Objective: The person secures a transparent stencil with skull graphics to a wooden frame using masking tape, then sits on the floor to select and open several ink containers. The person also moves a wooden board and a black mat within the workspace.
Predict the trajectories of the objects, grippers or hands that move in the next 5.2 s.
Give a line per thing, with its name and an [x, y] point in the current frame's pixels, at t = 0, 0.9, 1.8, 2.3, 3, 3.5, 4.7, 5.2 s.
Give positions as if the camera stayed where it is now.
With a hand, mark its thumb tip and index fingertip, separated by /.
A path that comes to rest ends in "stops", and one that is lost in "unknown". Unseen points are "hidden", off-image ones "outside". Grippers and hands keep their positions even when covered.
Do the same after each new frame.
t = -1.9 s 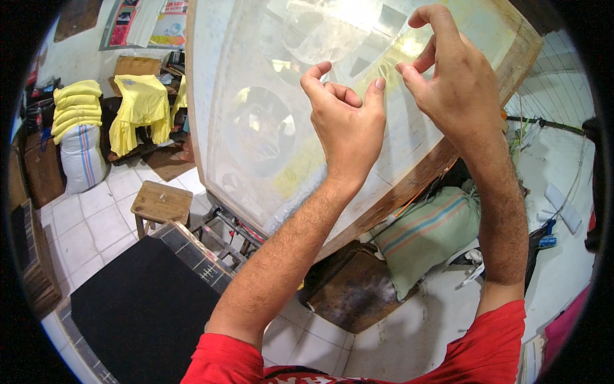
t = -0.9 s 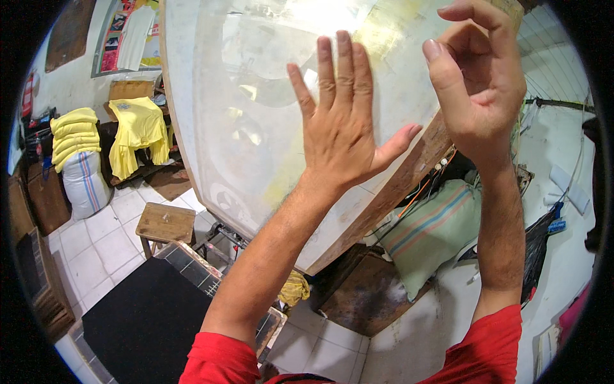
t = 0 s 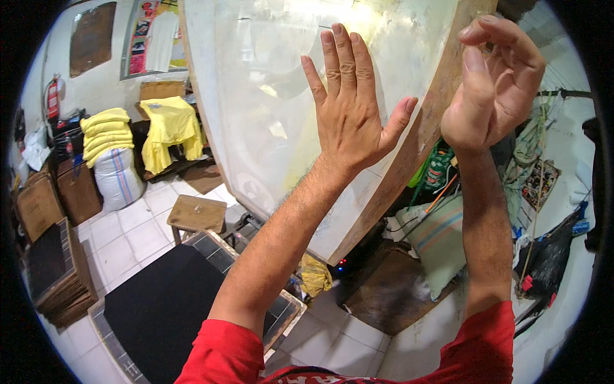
wooden screen-printing frame with skull stencil: [307, 110] [335, 140] [338, 154] [336, 171] stops
roll of clear tape: hidden [257, 329] [250, 297] [285, 224] [363, 203] [359, 197] [361, 214] [372, 210]
left hand: [409, 101]/[351, 38] [250, 285]/[232, 265] [244, 309]/[237, 310] [274, 245]/[271, 243] [353, 225]/[354, 217] [361, 222]/[323, 203] [343, 249]/[340, 214] [362, 234]/[356, 217]
right hand: [473, 52]/[493, 21] [384, 150]/[407, 120] [384, 158]/[382, 163] [376, 175]/[376, 181] [364, 220]/[358, 214] [357, 219]/[351, 218] [350, 222]/[347, 222] [365, 221]/[362, 221]

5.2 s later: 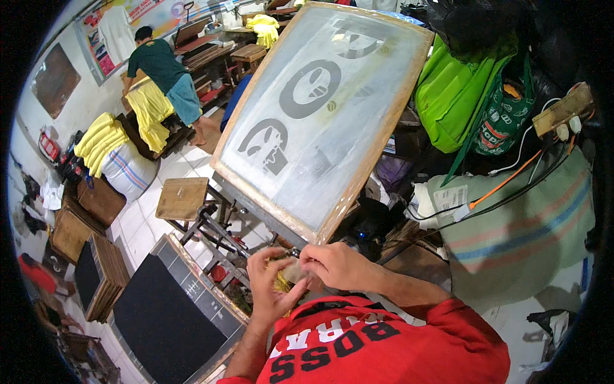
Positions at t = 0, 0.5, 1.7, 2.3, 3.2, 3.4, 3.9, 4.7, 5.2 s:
roll of clear tape: [293, 272] [366, 231] [407, 91] [419, 121] [412, 123] [412, 125] [415, 130] [412, 142] [395, 188]
left hand: [306, 281]/[290, 256] [334, 220]/[330, 224] [315, 128]/[297, 124] [334, 109]/[326, 115] [334, 112]/[326, 118] [334, 112]/[324, 118] [322, 121]/[307, 119] [361, 124]/[336, 99] [347, 141]/[322, 120]
right hand: [307, 264]/[305, 260] [383, 243]/[367, 202] [410, 114]/[418, 97] [419, 137]/[428, 125] [415, 142]/[421, 127] [415, 143]/[421, 129] [416, 147]/[423, 133] [419, 150]/[419, 136] [399, 177]/[399, 173]

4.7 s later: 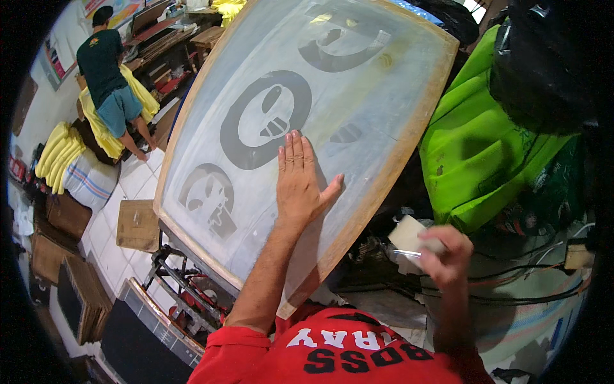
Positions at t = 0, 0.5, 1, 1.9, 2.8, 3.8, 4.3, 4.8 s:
wooden screen-printing frame with skull stencil: [297, 139] [297, 139] [290, 130] [185, 124] [53, 285] outside [142, 368] [142, 368]
roll of clear tape: [413, 240] [375, 239] hidden hidden outside outside outside hidden
left hand: [339, 176]/[303, 137] [317, 196]/[281, 166] [341, 173]/[305, 140] [278, 325]/[190, 298] unknown
right hand: [419, 253]/[425, 236] [381, 227]/[381, 218] [359, 174]/[340, 171] [333, 240]/[292, 224] outside/[114, 382] outside outside/[131, 380] unknown

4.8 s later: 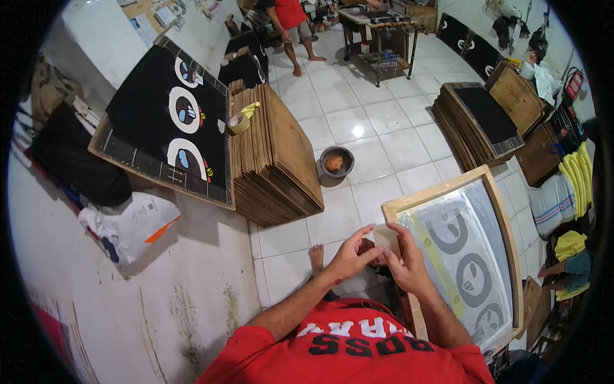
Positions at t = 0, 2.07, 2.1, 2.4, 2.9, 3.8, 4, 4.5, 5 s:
left hand: [377, 250]/[374, 227] outside/[467, 3] outside/[470, 2] outside outside/[452, 1] [458, 20]/[457, 21] [460, 19]/[459, 20] [456, 11]/[455, 12] [437, 6]/[433, 6]
right hand: [386, 251]/[390, 225] [452, 135]/[459, 139] [458, 130]/[464, 133] [467, 93]/[469, 93] [465, 127]/[464, 133] [467, 43]/[468, 44] [471, 55]/[471, 56] [477, 54]/[477, 56] [448, 18]/[448, 19]

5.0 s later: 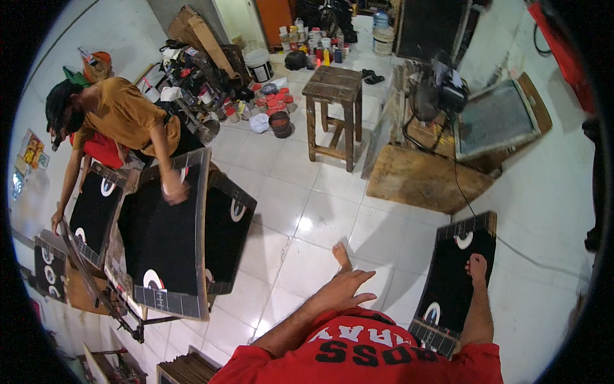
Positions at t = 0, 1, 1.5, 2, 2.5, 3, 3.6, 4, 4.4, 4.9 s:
purple paint-stained tub lid: hidden [269, 89] [269, 89] [269, 89] [269, 89] [269, 89] [269, 89] [269, 90] [265, 86] [257, 81]
left hand: [372, 297]/[373, 274] [255, 97]/[250, 104] [251, 59]/[247, 59] [284, 44]/[280, 45] [290, 58]/[289, 62] [301, 45]/[302, 49] [293, 72]/[290, 77] [272, 91]/[271, 95] [252, 86]/[250, 91] [260, 85]/[257, 91]
right hand: [472, 256]/[471, 256] [317, 92]/[316, 91] [340, 86]/[348, 86] [320, 53]/[323, 55] [313, 45]/[317, 45] [300, 29]/[303, 32] [281, 86]/[278, 87] [278, 89]/[276, 89] [271, 85]/[269, 85] [263, 82]/[262, 82]

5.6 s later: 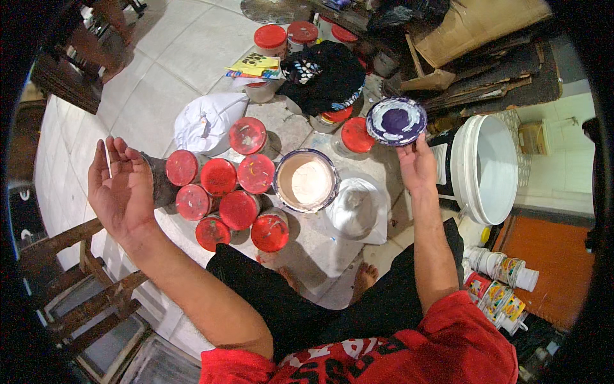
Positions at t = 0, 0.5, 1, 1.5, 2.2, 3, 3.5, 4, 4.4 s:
purple paint-stained tub lid: [396, 121] [370, 134] [362, 128] [230, 193] stops
small white jar of orange ink: [353, 141] [353, 141] [353, 141] [353, 141] [367, 143] [393, 167] [382, 169] [386, 167] [380, 172]
red jar lid: [357, 135] [357, 135] [357, 135] [357, 135] [375, 135] [414, 165] [477, 133] [409, 166] [395, 170]
left hand: [97, 155]/[103, 141] [59, 206]/[64, 196] [52, 255]/[55, 242] [55, 230]/[61, 220] [157, 130]/[150, 117] [396, 204]/[395, 123] [380, 212]/[386, 129] [383, 199]/[376, 122] [385, 201]/[378, 136]
right hand: [423, 133]/[413, 125] [390, 153]/[386, 153] [387, 152]/[382, 149] [315, 160]/[329, 141] [362, 148]/[385, 120] [409, 205]/[412, 126] [478, 178]/[467, 86] [393, 201]/[407, 120] [367, 210]/[391, 133]

